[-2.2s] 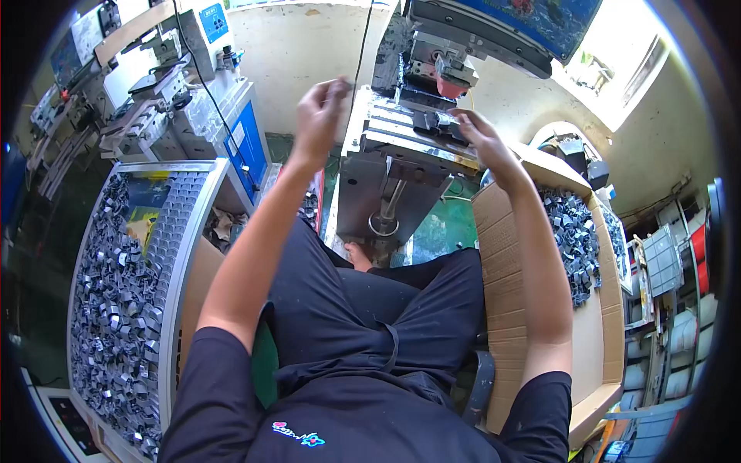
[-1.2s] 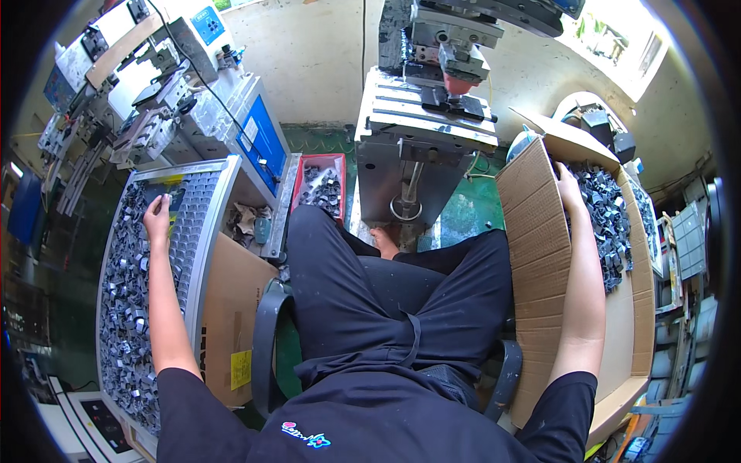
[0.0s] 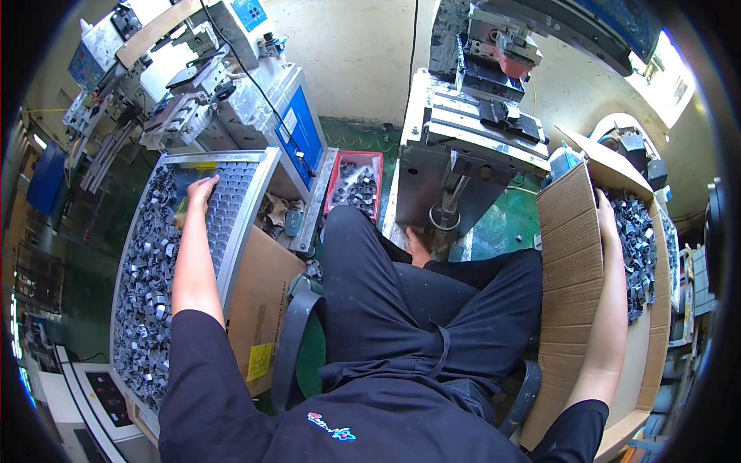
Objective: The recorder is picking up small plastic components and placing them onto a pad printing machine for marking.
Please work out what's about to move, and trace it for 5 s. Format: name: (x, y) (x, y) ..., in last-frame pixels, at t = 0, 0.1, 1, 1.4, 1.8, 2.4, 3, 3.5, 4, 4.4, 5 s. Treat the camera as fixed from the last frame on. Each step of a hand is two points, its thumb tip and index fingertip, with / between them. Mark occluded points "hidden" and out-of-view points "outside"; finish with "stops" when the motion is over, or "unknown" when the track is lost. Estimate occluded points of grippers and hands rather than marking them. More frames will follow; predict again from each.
small gray plastic component: (512, 112) (512, 112) (512, 112) (512, 112) (512, 112) (512, 112) (512, 112) (512, 112) (505, 100) (486, 80) (486, 73)
small gray plastic component: hidden hidden (596, 195) (593, 181) (600, 183) (600, 174) (600, 180) (591, 155) (517, 108) (496, 112) (498, 106)
left hand: (220, 175)/(213, 178) (214, 174)/(211, 177) (211, 180)/(208, 179) (184, 174)/(185, 179) (274, 114)/(276, 119) (442, 39)/(463, 63) (469, 77)/(478, 84) (513, 123)/(500, 100) (512, 110)/(492, 93) (490, 79)/(474, 79) (491, 74)/(472, 73)
right hand: (588, 199)/(597, 187) (586, 198)/(595, 186) (593, 189)/(597, 186) (595, 185)/(602, 185) (607, 185)/(612, 179) (603, 183)/(610, 171) (601, 175)/(606, 177) (597, 156)/(600, 150) (539, 118)/(536, 105) (513, 118)/(514, 109) (508, 109)/(512, 111)

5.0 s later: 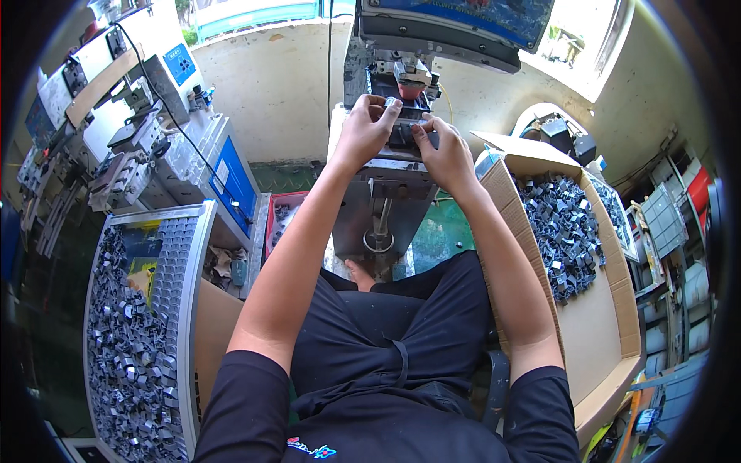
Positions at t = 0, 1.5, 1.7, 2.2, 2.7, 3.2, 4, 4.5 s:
small gray plastic component: (393, 103) (162, 245) (162, 243) (160, 245) stops
left hand: (397, 103)/(382, 105) (160, 242)/(157, 246) (162, 241)/(160, 244) (157, 240)/(160, 242) (160, 245)/(155, 242) (157, 245)/(158, 249) (156, 246)/(156, 252) (157, 249)/(156, 255)
right hand: (416, 132)/(422, 132) (529, 190)/(532, 183) stops

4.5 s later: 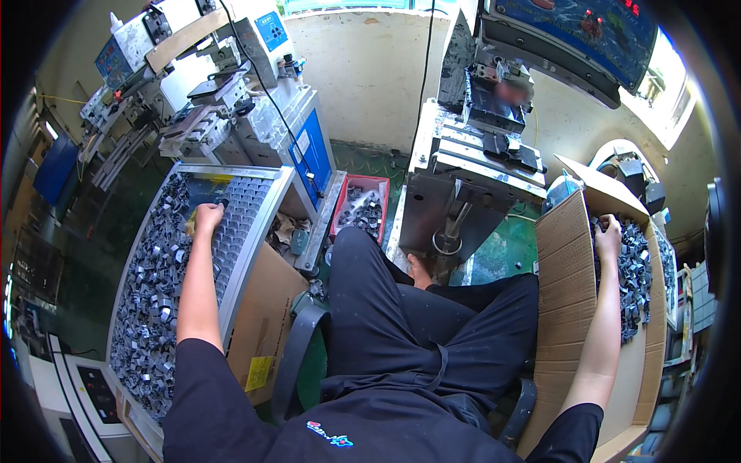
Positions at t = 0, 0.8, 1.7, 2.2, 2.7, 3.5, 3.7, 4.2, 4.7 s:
small gray plastic component: (514, 144) (514, 144) (514, 144) (514, 144) (497, 124) (397, 146) (268, 168) (216, 202) (225, 203)
small gray plastic component: (599, 222) (610, 214) (614, 205) (601, 180) (516, 145) stops
left hand: (222, 203)/(219, 209) (284, 149)/(285, 157) (490, 130)/(494, 124) (508, 147)/(503, 132) (501, 125)/(492, 120) (401, 151)/(391, 138) (265, 168)/(262, 163) (217, 199)/(211, 200) (224, 203)/(222, 203)
right hand: (599, 225)/(603, 219) (607, 208)/(612, 206) (607, 203)/(616, 201) (596, 177)/(602, 174) (522, 153)/(523, 145) (512, 141)/(524, 143) (512, 139)/(517, 138) (607, 180)/(600, 179) (621, 198)/(612, 197)

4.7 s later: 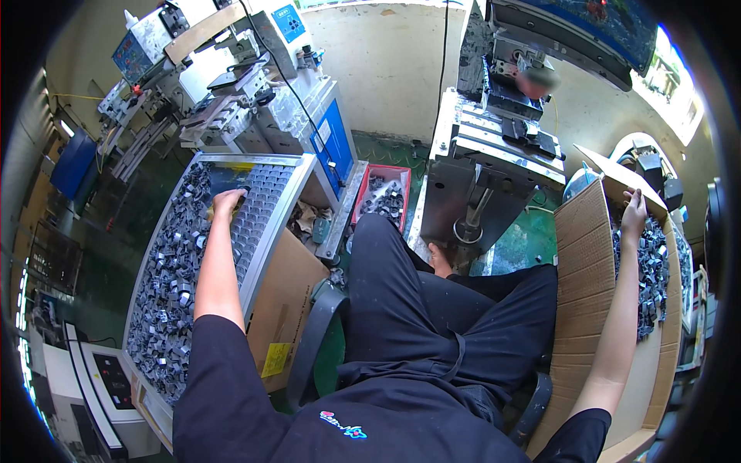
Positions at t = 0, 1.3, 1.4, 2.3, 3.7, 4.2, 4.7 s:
small gray plastic component: (533, 130) (533, 130) (533, 130) (533, 130) (511, 97) (342, 135) (235, 198)
small gray plastic component: hidden (613, 216) (612, 215) (627, 200) (523, 127) (529, 129) (529, 129)
left hand: (245, 190)/(243, 191) (241, 193)/(243, 194) (236, 193)/(239, 193) (527, 131)/(512, 109) (514, 92)/(505, 93) (339, 133)/(336, 131) (231, 193)/(231, 194)
right hand: (639, 189)/(630, 188) (607, 213)/(611, 212) (608, 216)/(610, 212) (621, 196)/(630, 193) (531, 127)/(538, 127) (631, 168)/(623, 165) (606, 208)/(610, 206)

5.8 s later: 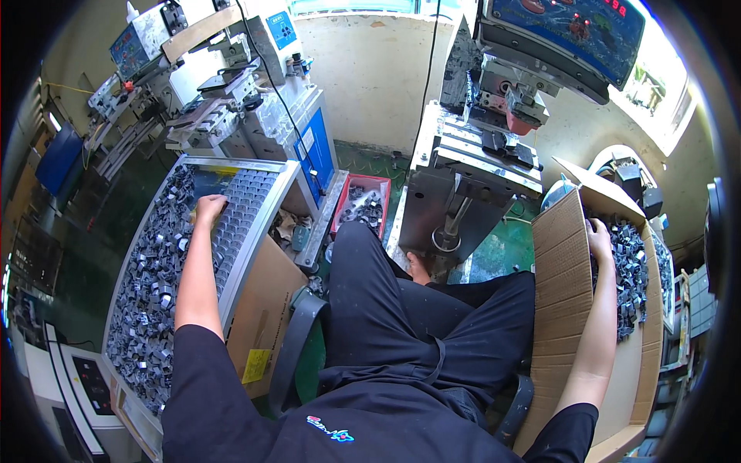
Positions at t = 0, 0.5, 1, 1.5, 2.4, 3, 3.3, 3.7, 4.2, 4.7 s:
small gray plastic component: hidden hidden hidden (588, 227) (596, 223) (600, 219) (596, 222) (595, 222) (597, 225) (600, 226)
left hand: (226, 196)/(225, 197) (225, 199)/(225, 196) (228, 200)/(225, 196) (219, 202)/(214, 196) (450, 73)/(467, 106) (490, 109)/(491, 121) (489, 109)/(491, 121) (488, 113)/(488, 119) (495, 133)/(497, 132) (514, 155)/(506, 135)

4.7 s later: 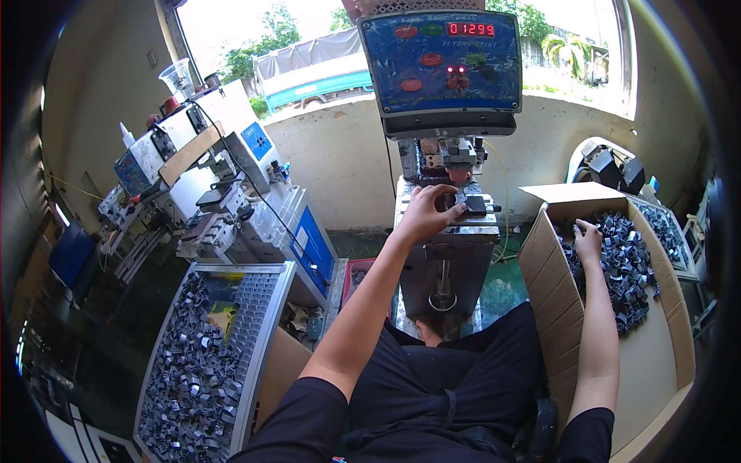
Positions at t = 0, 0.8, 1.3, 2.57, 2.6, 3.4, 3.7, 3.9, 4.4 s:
small gray plastic component: (460, 200) (434, 180) (438, 180) (385, 211) (373, 219) (225, 309) (233, 309) stops
small gray plastic component: (579, 229) (472, 202) (456, 198) stops
left hand: (464, 208)/(455, 192) (435, 177)/(431, 179) (438, 178)/(432, 182) (382, 210)/(382, 205) (369, 221)/(369, 216) (225, 306)/(219, 307) (234, 307)/(230, 307) stops
right hand: (577, 226)/(579, 219) (484, 203)/(482, 193) (462, 202)/(462, 194) (567, 231)/(574, 217) (563, 232)/(570, 219) (570, 224)/(573, 219) stops

